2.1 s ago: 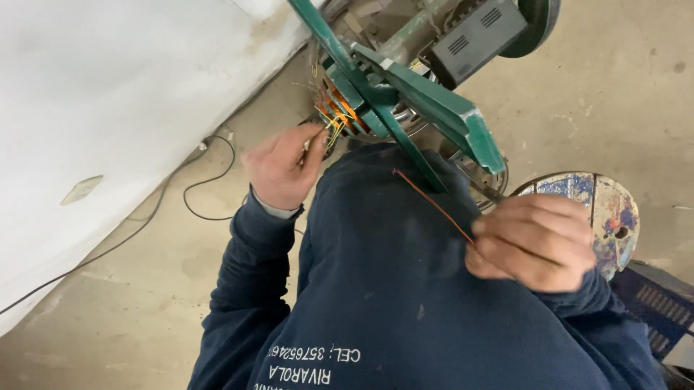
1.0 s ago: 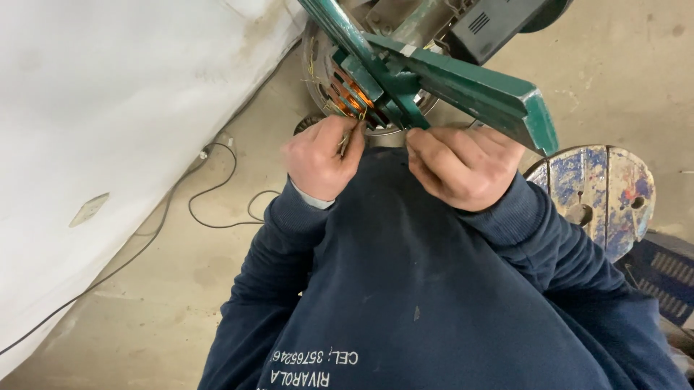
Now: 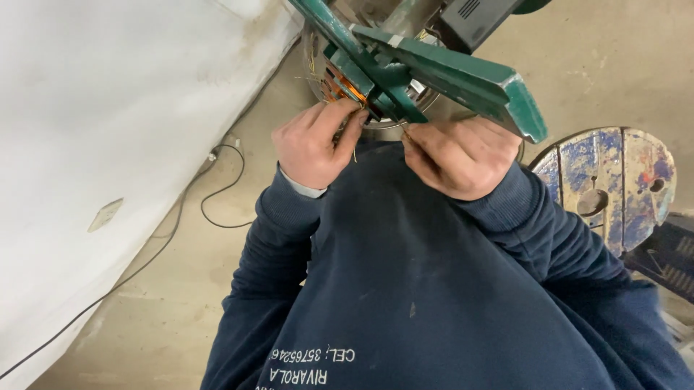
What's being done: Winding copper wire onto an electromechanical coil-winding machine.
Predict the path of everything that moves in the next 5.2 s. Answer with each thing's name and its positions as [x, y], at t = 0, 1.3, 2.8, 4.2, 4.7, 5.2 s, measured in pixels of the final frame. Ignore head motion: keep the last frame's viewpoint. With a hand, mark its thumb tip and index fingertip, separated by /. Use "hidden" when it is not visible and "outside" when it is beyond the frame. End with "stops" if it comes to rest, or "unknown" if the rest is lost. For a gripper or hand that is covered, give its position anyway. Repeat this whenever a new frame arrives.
yellow tie string: [361, 108] [358, 107] [360, 119] [363, 115] [367, 121] [362, 113]
left hand: [364, 114]/[354, 105] [338, 111]/[343, 101] [352, 161]/[347, 156] [358, 134]/[363, 125] [364, 132]/[364, 131] [330, 128]/[327, 124]
right hand: [407, 135]/[416, 128] outside [391, 121]/[391, 114] [372, 126]/[369, 112] [380, 135]/[381, 126] [402, 112]/[410, 109]

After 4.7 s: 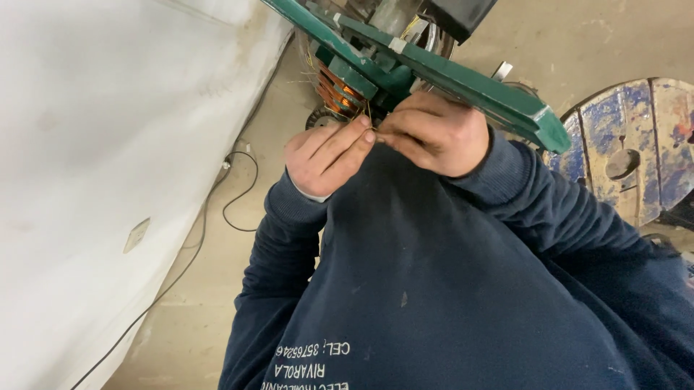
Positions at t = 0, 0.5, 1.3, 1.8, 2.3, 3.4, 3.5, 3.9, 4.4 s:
green winding frame with copper coils: [382, 67] [382, 67] [389, 39] [371, 68] [387, 75] stops
yellow tie string: [370, 121] [364, 112] [354, 120] [347, 126] [367, 114] [379, 118] [377, 118] [368, 120] [366, 118]
left hand: [368, 132]/[368, 133] [335, 131]/[330, 128] [368, 146]/[367, 135] [366, 140]/[362, 131] [362, 102]/[356, 96] [388, 140]/[392, 129] [380, 143]/[386, 131] [359, 157]/[376, 141] [358, 157]/[372, 144]
right hand: [386, 133]/[385, 124] [405, 105]/[413, 101] [336, 85]/[333, 63] [342, 88]/[348, 76] [417, 120]/[421, 120] [407, 147]/[414, 136] [404, 147]/[406, 133] [401, 132]/[376, 115] [391, 133]/[371, 119]

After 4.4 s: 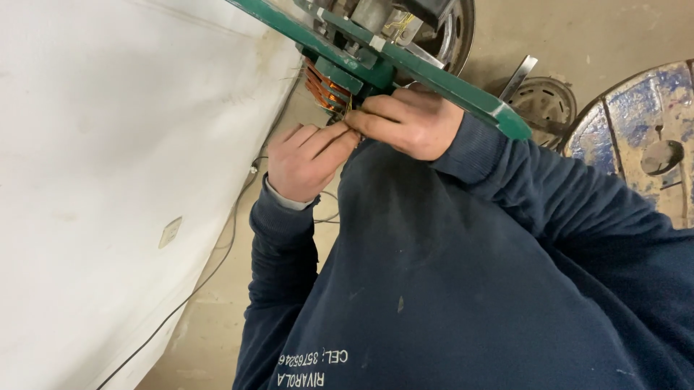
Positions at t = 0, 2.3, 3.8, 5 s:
green winding frame with copper coils: [363, 63] [308, 122] [358, 64] [331, 53]
yellow tie string: [349, 108] [324, 126] hidden [350, 117]
left hand: [345, 147]/[355, 134] [382, 118]/[375, 109] [361, 94]/[359, 94] [468, 128]/[439, 103]
right hand: [376, 123]/[352, 109] [322, 139]/[295, 131] [447, 102]/[428, 76] outside

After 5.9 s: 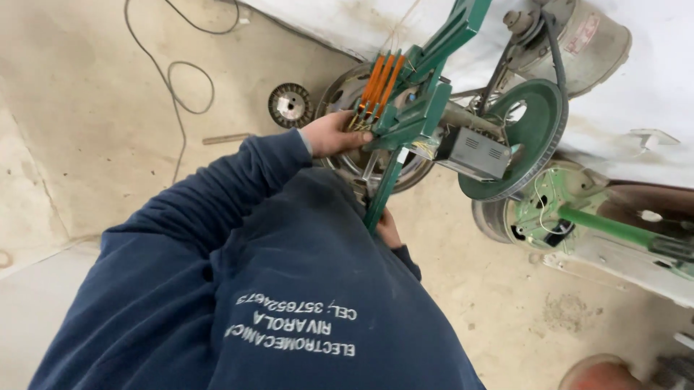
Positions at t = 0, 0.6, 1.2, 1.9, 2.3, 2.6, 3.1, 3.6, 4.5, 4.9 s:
green winding frame with copper coils: [414, 95] [417, 100] [417, 100] [417, 100] [417, 100] [417, 100] [417, 100] [417, 100] [399, 105] [428, 89]
red and black cutting pliers: [436, 145] [368, 161] [367, 158] [362, 153] [364, 153] [357, 154] [359, 150] [360, 149] [373, 277] [375, 295]
left hand: [367, 141]/[364, 124] [355, 134]/[355, 161] [356, 134]/[351, 161] [345, 129]/[343, 157] [345, 129]/[344, 158] [338, 119]/[340, 152] [338, 121]/[337, 153] [339, 124]/[338, 153] [421, 147]/[432, 127] [353, 187]/[357, 175]
right hand: [369, 217]/[372, 199] [351, 175]/[353, 154] [353, 173]/[352, 162] [351, 173]/[350, 153] [353, 170]/[356, 147] [348, 172]/[344, 154] [349, 168]/[350, 137] [350, 167]/[350, 144] [364, 284]/[377, 273] [373, 289]/[388, 304]

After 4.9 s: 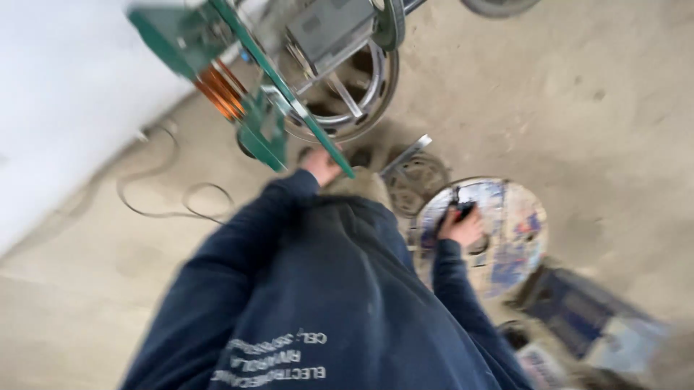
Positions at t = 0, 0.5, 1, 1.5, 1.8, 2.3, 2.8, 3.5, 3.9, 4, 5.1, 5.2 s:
left hand: [345, 165]/[338, 151] [341, 244]/[335, 244] [339, 243]/[330, 235] [334, 242]/[330, 245] [327, 241]/[325, 246] [332, 235]/[328, 235] [332, 234]/[328, 236] [329, 241]/[318, 250] [332, 232]/[334, 244] [331, 231]/[334, 246] [336, 241]/[322, 243] [336, 240]/[320, 240]
right hand: [453, 206]/[478, 202] [455, 216]/[483, 214] [455, 216]/[481, 214] [455, 222]/[479, 219] [454, 223]/[478, 220] stops

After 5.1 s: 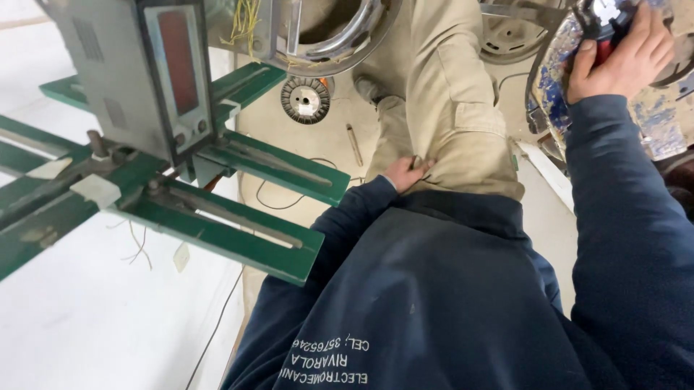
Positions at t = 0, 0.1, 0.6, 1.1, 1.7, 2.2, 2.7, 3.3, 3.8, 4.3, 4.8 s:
green winding frame with copper coils: [150, 173] [150, 173] [150, 173] [150, 173] [150, 173] [138, 190] [178, 66] [148, 114] [167, 99] [161, 71] [126, 63]
red and black cutting pliers: [605, 22] [608, 18] [610, 26] [609, 22] [612, 24] [638, 9] [408, 38] [338, 97] [342, 85] [341, 69] [332, 66]
left hand: [431, 161]/[421, 164] [431, 159]/[418, 162] [421, 153]/[421, 150] [416, 169]/[413, 164] [277, 173]/[290, 164] [294, 219]/[300, 170] [311, 121]/[273, 104] [199, 219]/[179, 226] [235, 205]/[191, 202] [231, 163]/[226, 159] [221, 149]/[189, 151]
right hand: [590, 53]/[647, 6] [592, 48]/[648, 2] [590, 42]/outside [592, 45]/[649, 3] [590, 34]/outside [618, 11]/outside [432, 55]/[394, 21] [355, 135]/[319, 97] [354, 125]/[321, 86] [343, 97]/[331, 80] [335, 98]/[311, 72]

